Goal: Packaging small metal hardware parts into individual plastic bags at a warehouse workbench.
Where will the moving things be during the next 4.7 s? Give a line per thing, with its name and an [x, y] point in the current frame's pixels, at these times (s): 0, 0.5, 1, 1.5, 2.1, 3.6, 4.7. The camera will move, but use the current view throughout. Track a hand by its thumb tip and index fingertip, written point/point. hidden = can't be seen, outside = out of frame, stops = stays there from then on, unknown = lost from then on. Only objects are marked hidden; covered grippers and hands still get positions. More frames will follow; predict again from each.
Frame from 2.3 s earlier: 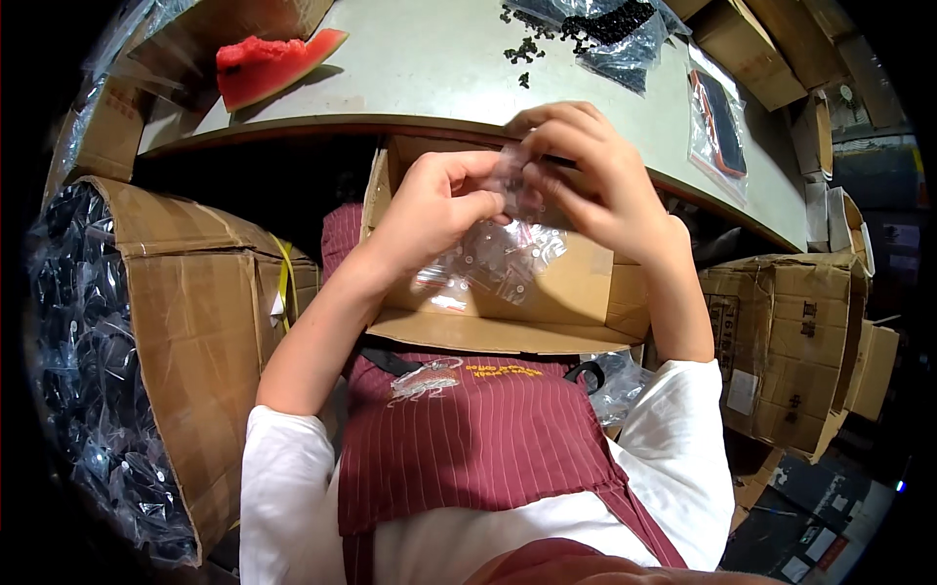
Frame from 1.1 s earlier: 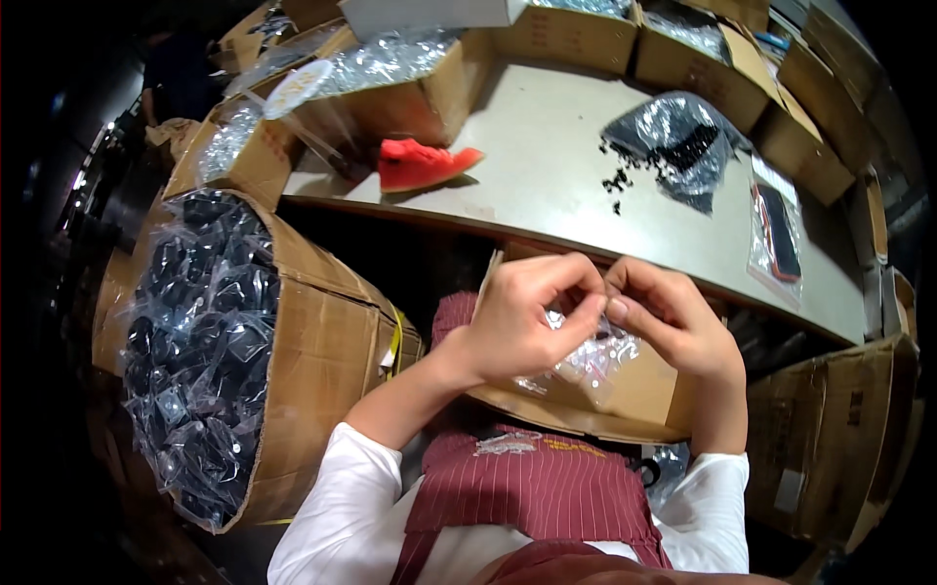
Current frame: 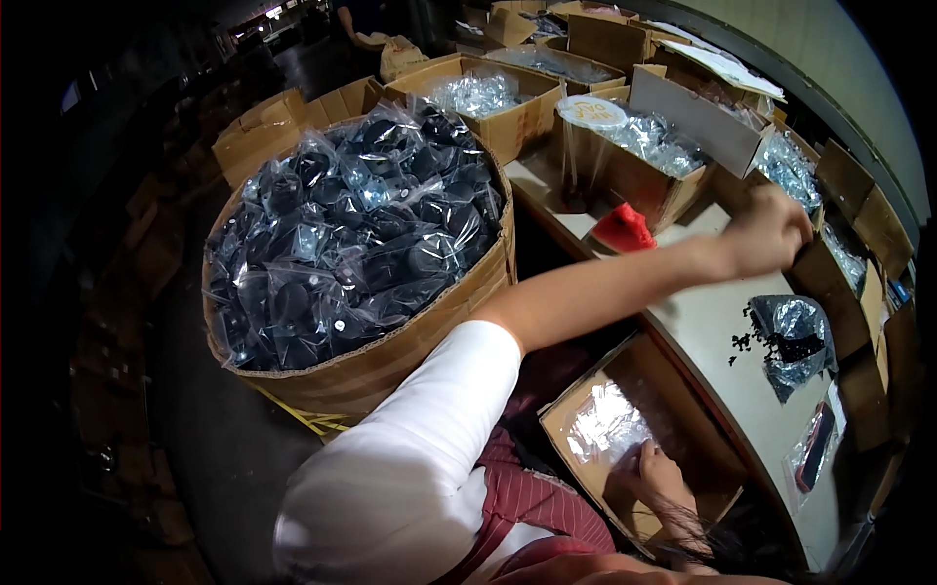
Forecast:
small clear zip bag: hidden [680, 460] [683, 461] hidden hidden [663, 452] [692, 437]
left hand: [794, 237]/[803, 237] [662, 463]/[673, 443] [678, 450]/[674, 443] [677, 453]/[680, 447] [670, 472]/[655, 466] [661, 449]/[653, 450] [683, 443]/[707, 421]
right hand: [625, 474]/[648, 454] [692, 458]/[697, 441] [692, 449]/[697, 449] [680, 475]/[679, 464] [660, 483]/[663, 472] [672, 467]/[682, 469] [695, 447]/[710, 443]

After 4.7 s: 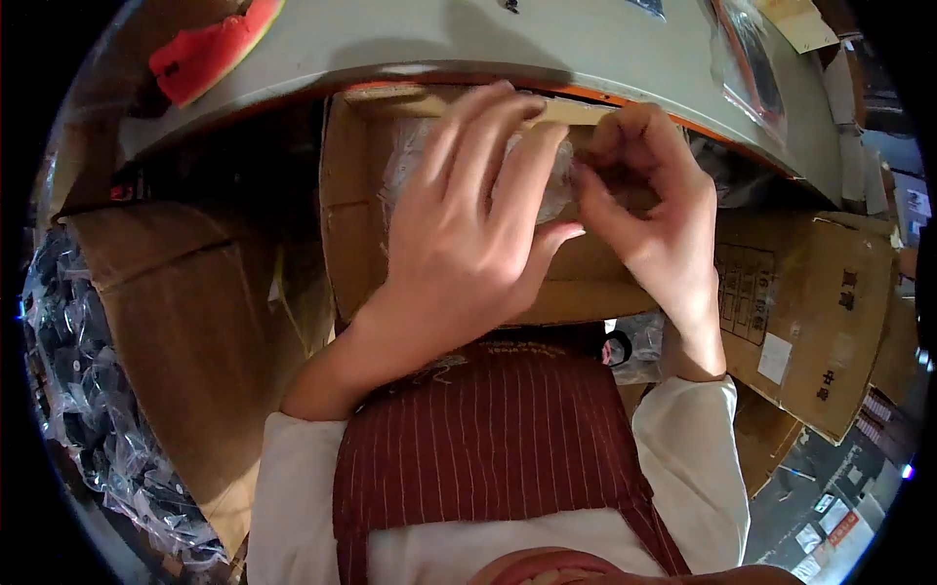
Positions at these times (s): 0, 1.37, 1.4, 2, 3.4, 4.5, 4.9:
small clear zip bag: [561, 164] [506, 120] [507, 122] [533, 137] [567, 188] hidden hidden
small clear zip bag: hidden hidden hidden hidden hidden [516, 136] [550, 204]
left hand: [554, 184]/[562, 131] [521, 134]/[507, 101] [520, 134]/[505, 100] [547, 155]/[535, 111] [567, 139]/[555, 151] [507, 183]/[496, 164] [559, 213]/[550, 178]
right hand: [581, 172]/[601, 150] [555, 27]/[537, 10] [556, 33]/[541, 18] [584, 120]/[567, 102] [585, 162]/[584, 171] [527, 89]/[506, 46] [575, 201]/[578, 176]

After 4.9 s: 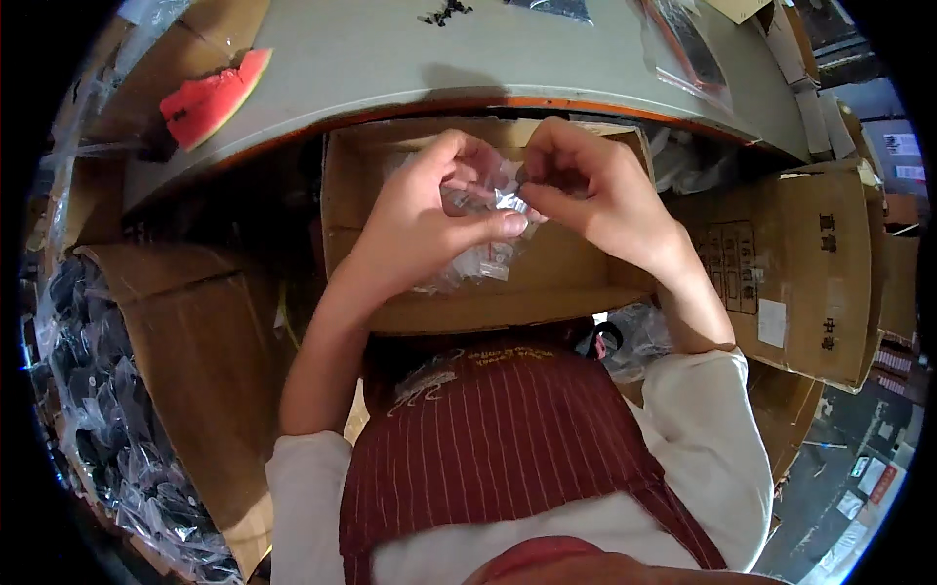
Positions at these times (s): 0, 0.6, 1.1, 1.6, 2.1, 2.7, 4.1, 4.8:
small clear zip bag: [508, 199] [494, 174] [516, 187] [515, 207] [486, 137] [474, 166] [473, 155] [475, 146]
pinch of small black screws: hidden hidden hidden hidden hidden hidden [494, 51] [498, 123]
left hand: [517, 204]/[505, 177] [492, 177]/[483, 176] [523, 193]/[503, 207] [510, 216]/[491, 218] [477, 160]/[471, 106] [489, 173]/[468, 142] [486, 161]/[473, 138] [505, 171]/[482, 124]
right hand: [531, 193]/[529, 171] [528, 179]/[520, 179] [507, 221]/[522, 214] [519, 230]/[530, 224] [499, 138]/[509, 129] [492, 8]/outside [505, 54]/[493, 47] [512, 114]/[490, 103]

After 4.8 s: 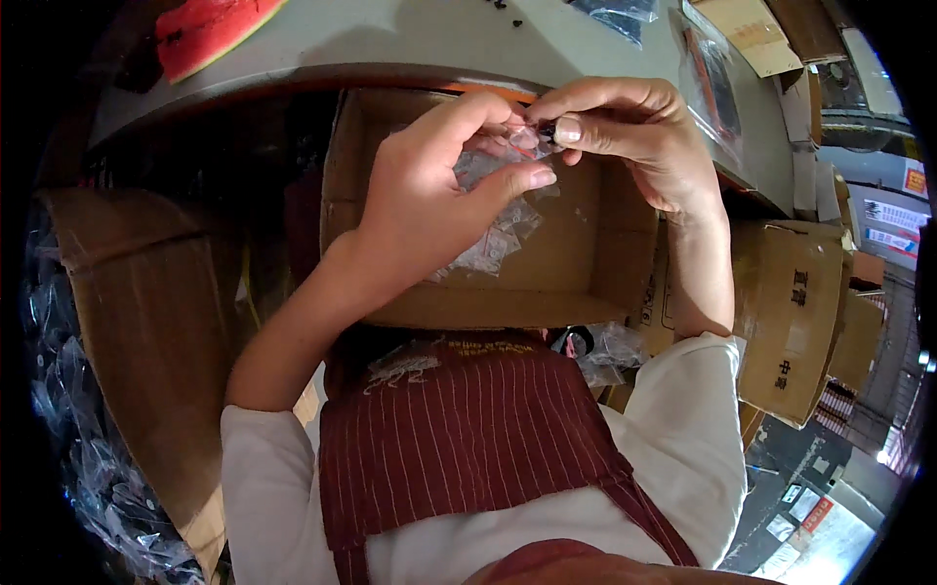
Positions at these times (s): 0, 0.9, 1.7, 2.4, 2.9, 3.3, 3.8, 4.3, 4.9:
small clear zip bag: [512, 148] [497, 161] [535, 144] [546, 146] [534, 159] hidden hidden hidden hidden
pinch of small black screws: [546, 132] [494, 164] [532, 142] [546, 146] hidden hidden hidden hidden hidden
left hand: [538, 181]/[526, 126] [521, 168]/[513, 120] [509, 156]/[498, 95] [518, 156]/[514, 117] [522, 136]/[520, 134] [547, 132]/[522, 127] [484, 233]/[483, 226] [536, 178]/[525, 176] [548, 194]/[547, 189]
right hand: [564, 126]/[543, 108] [526, 172]/[540, 145] [570, 137]/[564, 130] [580, 135]/[577, 107] [546, 156]/[550, 142] unknown

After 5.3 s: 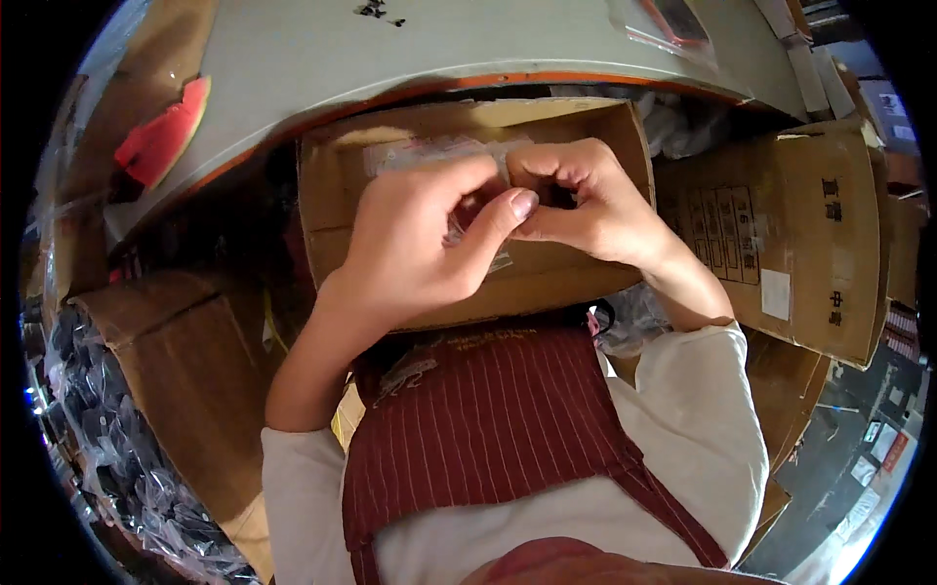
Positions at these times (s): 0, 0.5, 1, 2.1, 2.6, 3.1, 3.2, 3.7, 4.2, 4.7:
small clear zip bag: [507, 183] [487, 192] [442, 187] [423, 125] [430, 150] [433, 153] [434, 154] [418, 122] [442, 152] [312, 159]
pinch of small black screws: hidden hidden hidden hidden [390, 8] [396, 18] [398, 24] [437, 85] [450, 136] [318, 160]
left hand: [510, 201]/[495, 206] [482, 200]/[458, 215] [432, 186]/[423, 198] [419, 146]/[400, 95] [447, 155]/[423, 122] [457, 162]/[434, 134] [457, 163]/[435, 136] [448, 137]/[427, 104] [460, 169]/[435, 135] [337, 169]/[317, 138]
right hand: [502, 221]/[527, 209] [503, 204]/[517, 208] [466, 193]/[464, 168] [444, 113]/[458, 108] outside [420, 10]/[388, 10] [422, 23]/[390, 20] [442, 74]/[432, 63] [466, 125]/[443, 109] [547, 134]/[547, 131]

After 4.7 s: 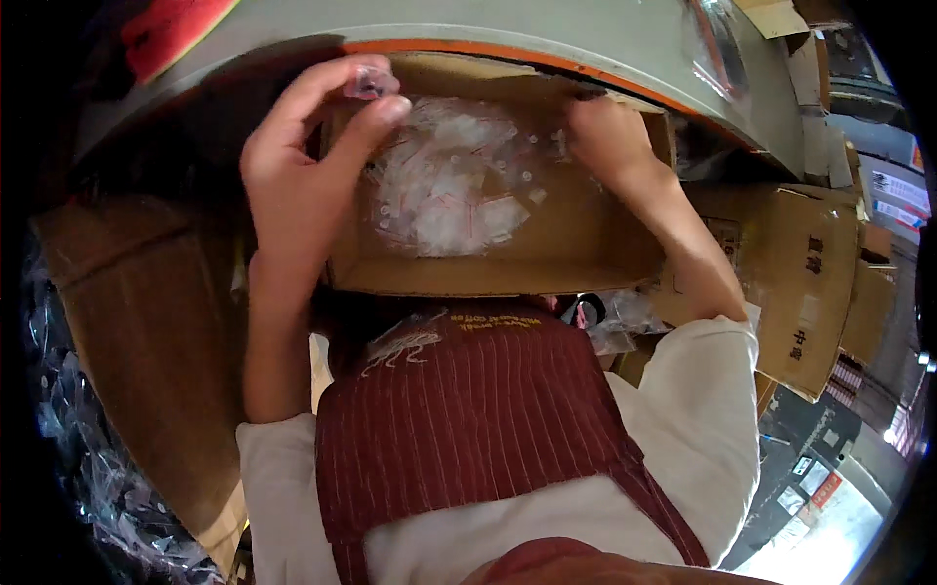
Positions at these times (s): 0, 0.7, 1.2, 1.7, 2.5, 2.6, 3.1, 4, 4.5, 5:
small clear zip bag: [370, 85] [335, 130] [342, 134] [332, 137] [269, 224] [301, 248] [440, 126] hidden hidden hidden
pinch of small black screws: [370, 89] [336, 131] [343, 136] hidden hidden hidden hidden hidden hidden hidden
left hand: [398, 105]/[384, 63] [353, 147]/[340, 110] [360, 156]/[343, 123] [350, 156]/[335, 122] [224, 219]/[285, 145] [256, 264]/[315, 176] [458, 147]/[450, 107] [464, 155]/[447, 106] [339, 203]/[286, 161] [388, 295]/[413, 241]
right hand: [577, 131]/[577, 128] [600, 149]/[593, 134] [583, 142]/[572, 120] [547, 139]/[538, 116] [371, 176]/[366, 158] [383, 164]/[380, 145] [529, 117]/[518, 102] [474, 164]/[471, 145] [492, 112]/[483, 99] [470, 90]/[453, 80]

